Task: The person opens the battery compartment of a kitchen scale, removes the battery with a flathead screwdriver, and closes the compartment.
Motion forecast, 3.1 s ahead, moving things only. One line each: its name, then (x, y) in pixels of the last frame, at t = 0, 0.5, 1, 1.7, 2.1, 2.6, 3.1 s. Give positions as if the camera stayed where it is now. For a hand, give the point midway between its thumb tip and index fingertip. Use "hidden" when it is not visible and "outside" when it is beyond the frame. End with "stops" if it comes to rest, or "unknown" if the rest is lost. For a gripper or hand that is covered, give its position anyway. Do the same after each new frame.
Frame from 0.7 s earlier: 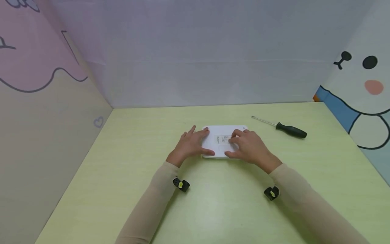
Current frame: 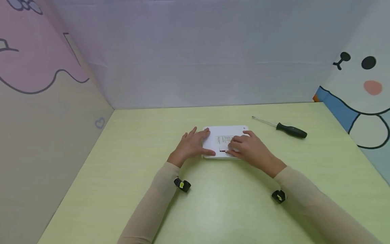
small white battery cover: (225, 148) (224, 148) (224, 148) (250, 142) (265, 148) stops
right hand: (228, 152) (227, 151) (229, 150) (256, 146) (268, 151) (273, 146) (285, 129)

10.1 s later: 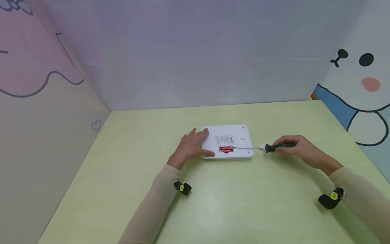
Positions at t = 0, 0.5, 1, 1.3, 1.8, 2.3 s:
green-handled flathead screwdriver: (272, 148) (272, 149) (271, 142) (267, 136) (270, 141) (270, 139)
right hand: (273, 148) (273, 149) (273, 142) (270, 137) (273, 141) (273, 140)

